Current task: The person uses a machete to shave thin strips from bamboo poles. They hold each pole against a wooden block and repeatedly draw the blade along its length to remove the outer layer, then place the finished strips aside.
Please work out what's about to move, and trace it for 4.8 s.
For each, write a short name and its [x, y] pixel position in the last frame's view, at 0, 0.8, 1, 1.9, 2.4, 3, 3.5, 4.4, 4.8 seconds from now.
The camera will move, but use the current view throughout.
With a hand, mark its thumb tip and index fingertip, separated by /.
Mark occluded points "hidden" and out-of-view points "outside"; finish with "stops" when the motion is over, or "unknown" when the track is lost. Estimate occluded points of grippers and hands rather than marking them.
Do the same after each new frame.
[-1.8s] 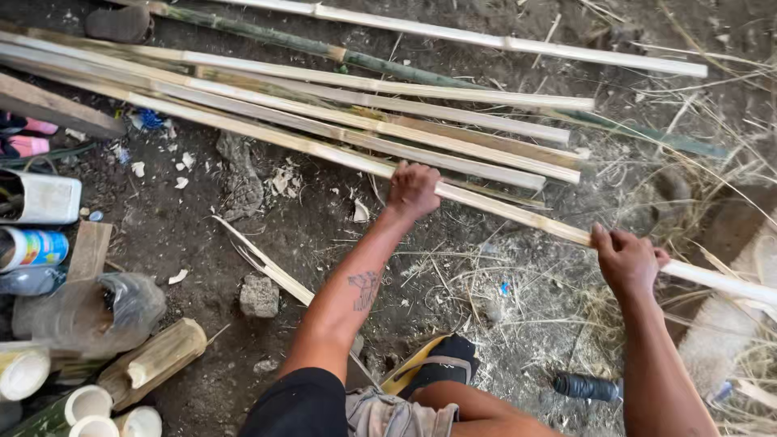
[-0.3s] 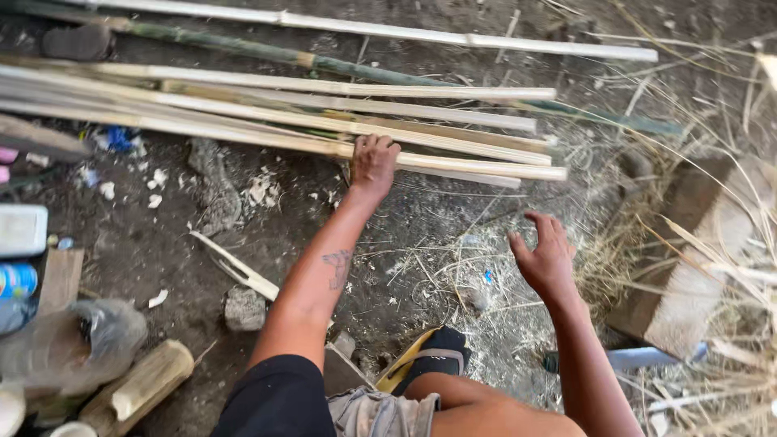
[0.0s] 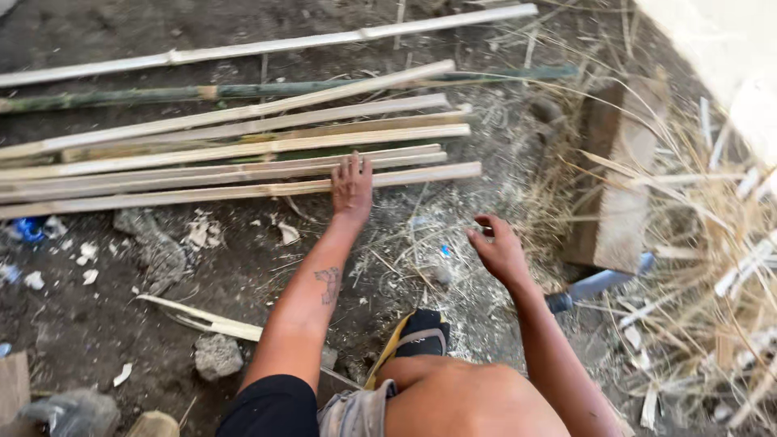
pale split bamboo slat: [237, 193] [422, 199] stops
green-backed bamboo slat: [249, 91] [249, 91] [249, 91] [296, 85] [375, 59] [539, 232] [562, 203] [588, 183] [630, 211]
black-handled machete: [589, 288] [589, 288] [589, 288] [589, 288] [589, 288] [622, 318] [622, 324] outside [718, 328]
pile of bamboo shavings: [716, 267] [716, 267] [716, 267] [716, 267] [716, 267] [716, 267] [716, 267] outside outside
left hand: [365, 181]/[368, 157] [419, 92]/[412, 85] [418, 89]/[407, 86] [408, 66]/[409, 55] [407, 36]/[409, 33] [670, 256]/[676, 221] [577, 222]/[574, 215] [586, 196]/[584, 189] [679, 218]/[680, 197]
right hand: [473, 233]/[481, 220] [471, 185]/[467, 184] [484, 203]/[479, 200] [453, 190]/[452, 188] [459, 187]/[456, 179] [595, 320]/[603, 323] [587, 327]/[601, 337] outside [703, 350]/[720, 346]

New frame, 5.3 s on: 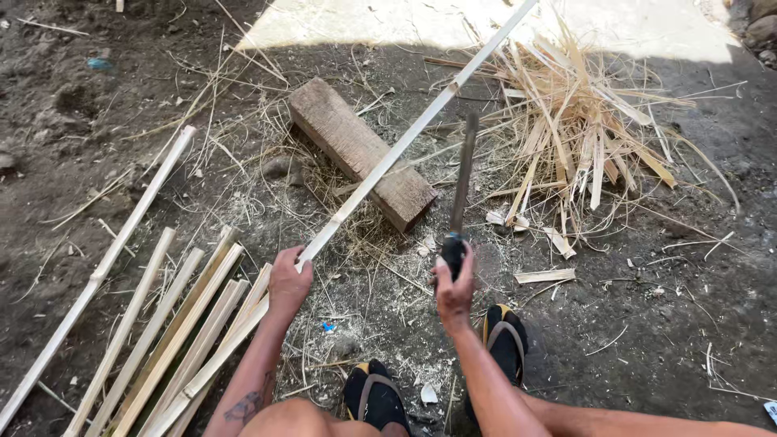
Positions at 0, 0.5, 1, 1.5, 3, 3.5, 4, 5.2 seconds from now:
pale split bamboo slat: [225, 346] [225, 346] [225, 346] [225, 346] outside outside outside [102, 397]
green-backed bamboo slat: [340, 218] [329, 247] [216, 400] [197, 377] [165, 344] [165, 344] [165, 344] [229, 263]
black-handled machete: [459, 212] [425, 228] [408, 260] [301, 298] [249, 299] [268, 294] [273, 297] [344, 231]
left hand: [306, 261]/[299, 247] [314, 261]/[308, 248] [317, 275]/[312, 257] [280, 291]/[267, 276] [81, 354]/[110, 364] [178, 326]/[157, 336] [166, 332]/[172, 334] [340, 234]/[319, 215]
right hand: [437, 260]/[448, 243] [422, 266]/[431, 259] [391, 283]/[399, 283] [331, 335]/[337, 325] [293, 343]/[296, 324] [302, 327]/[305, 315] [305, 330]/[310, 317] [364, 286]/[371, 265]

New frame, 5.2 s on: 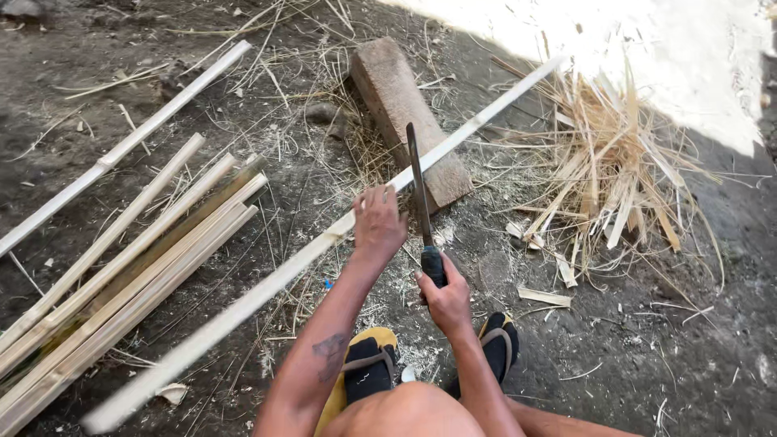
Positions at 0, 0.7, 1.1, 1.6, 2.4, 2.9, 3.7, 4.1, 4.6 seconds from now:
green-backed bamboo slat: [358, 216] [429, 199] [466, 191] [471, 189] [428, 188] [394, 200] [354, 230] [367, 220] [378, 225]
black-handled machete: [424, 212] [429, 221] [412, 221] [379, 266] [362, 246] [415, 192] [453, 187] [366, 251] [346, 272]
long thin bamboo peeling: hidden hidden hidden hidden hidden hidden [363, 208] [363, 208] [324, 247]
left hand: [404, 213]/[390, 186] [367, 252]/[344, 260] [355, 282]/[336, 285] [329, 296]/[315, 294] [282, 304]/[272, 305] [301, 285]/[285, 278] [240, 319]/[229, 326] [321, 259]/[312, 275] [274, 303]/[268, 306]
right hand: [419, 274]/[428, 254] [426, 275]/[444, 251] [432, 277]/[449, 273] [425, 296]/[441, 285] [400, 290]/[422, 282] [423, 250]/[440, 252] [465, 229]/[484, 231] [400, 284]/[419, 276] [398, 305]/[414, 288]

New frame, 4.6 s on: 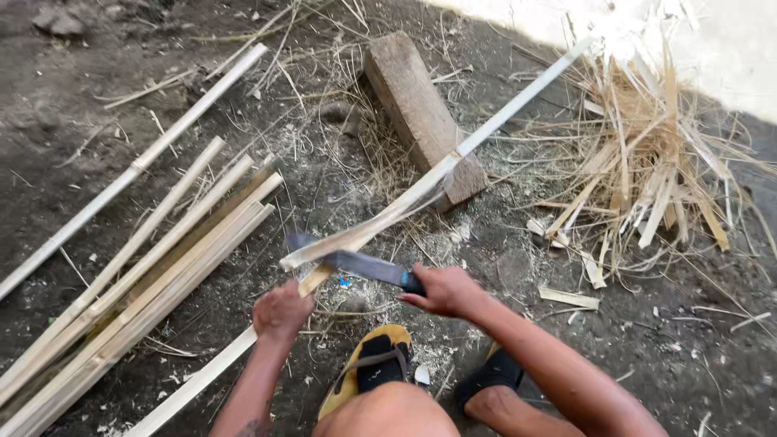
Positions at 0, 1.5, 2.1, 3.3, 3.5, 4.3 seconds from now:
green-backed bamboo slat: [388, 216] [372, 222] [379, 212] [358, 222] [368, 220] [367, 228]
black-handled machete: [362, 265] [391, 215] [459, 176] [450, 175] [418, 202] [456, 183]
long thin bamboo peeling: [340, 240] [349, 268] [365, 267] [236, 303] [258, 244] [240, 267]
left hand: [295, 295]/[289, 297] [287, 291]/[275, 290] [331, 255]/[316, 247] [290, 283]/[285, 284] [291, 276]/[286, 283] [273, 295]/[264, 303]
right hand: [412, 296]/[428, 279] [410, 265]/[431, 259] [466, 221]/[486, 224] [461, 225]/[484, 225] [432, 253]/[444, 255] [466, 227]/[491, 224]

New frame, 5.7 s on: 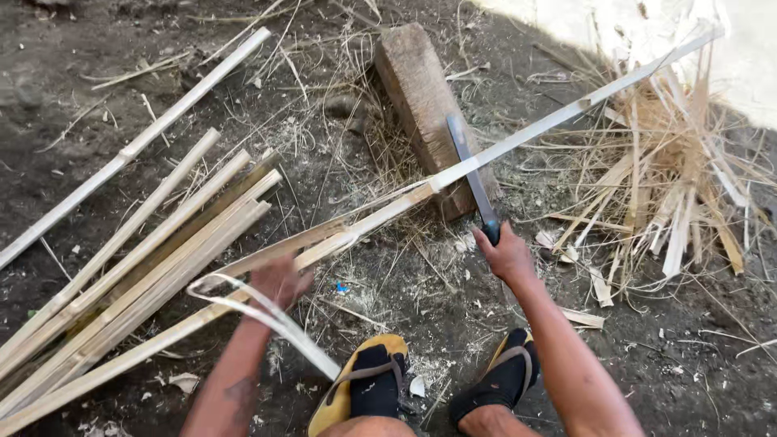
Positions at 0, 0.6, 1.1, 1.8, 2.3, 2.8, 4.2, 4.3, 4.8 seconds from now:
green-backed bamboo slat: [370, 223] [379, 225] [378, 217] [388, 215] [398, 224] [409, 220] [367, 243] [362, 255] [357, 249]
black-handled machete: [474, 180] [445, 200] [469, 187] [462, 199] [496, 186] [492, 179] [548, 169] [590, 155] [520, 171]
long thin bamboo peeling: [225, 277] [221, 305] [252, 274] [255, 292] [258, 293] [282, 283] [296, 259] [272, 269] [259, 272]
left hand: [311, 275]/[289, 271] [307, 275]/[295, 274] [328, 260]/[315, 259] [318, 284]/[302, 282] [339, 276]/[325, 275] [330, 291]/[316, 289] [333, 286]/[322, 286] [307, 302]/[294, 301] [312, 291]/[306, 289]
right hand: [474, 230]/[496, 236] [454, 251]/[468, 251] [470, 245]/[492, 249] [485, 248]/[495, 228] [527, 233]/[545, 217] [512, 229]/[536, 230] [542, 207]/[559, 213] [574, 200]/[584, 217] [529, 218]/[554, 219]

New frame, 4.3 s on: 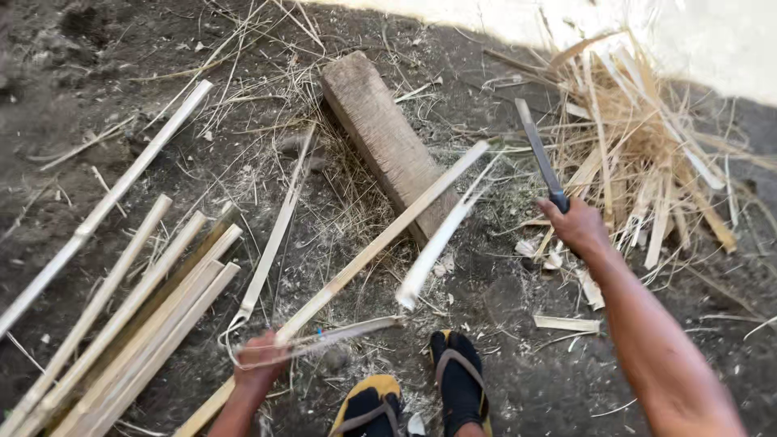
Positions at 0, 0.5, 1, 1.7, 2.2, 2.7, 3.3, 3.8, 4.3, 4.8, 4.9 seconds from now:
green-backed bamboo slat: [334, 286] [326, 283] [317, 282] [287, 304] [287, 304] [297, 305] [334, 278] [321, 238] [341, 270] [355, 269] [361, 276]
black-handled machete: [543, 158] [474, 185] [564, 150] [489, 275] [487, 306] [493, 318] [456, 283] [458, 281] [462, 290] [442, 251] [422, 252]
long thin bamboo peeling: [243, 316] [228, 323] [235, 325] [304, 228] [463, 194] hidden hidden hidden hidden hidden hidden
left hand: [284, 343]/[271, 345] [287, 332]/[281, 331] [270, 339]/[265, 337] [341, 238]/[343, 234] [497, 151]/[493, 150] [351, 260]/[341, 249] [333, 271]/[336, 256] [238, 342]/[219, 319] [360, 285]/[346, 249] [365, 276]/[350, 274] [376, 286]/[361, 277]
right hand: [533, 205]/[547, 219] [490, 231]/[516, 228] [549, 199]/[562, 217] [485, 298]/[503, 316] [476, 324]/[490, 340] [476, 329]/[489, 337] [455, 329]/[454, 331] [458, 323]/[459, 329] [460, 322]/[463, 329] [444, 318]/[458, 313] [443, 316]/[461, 302]

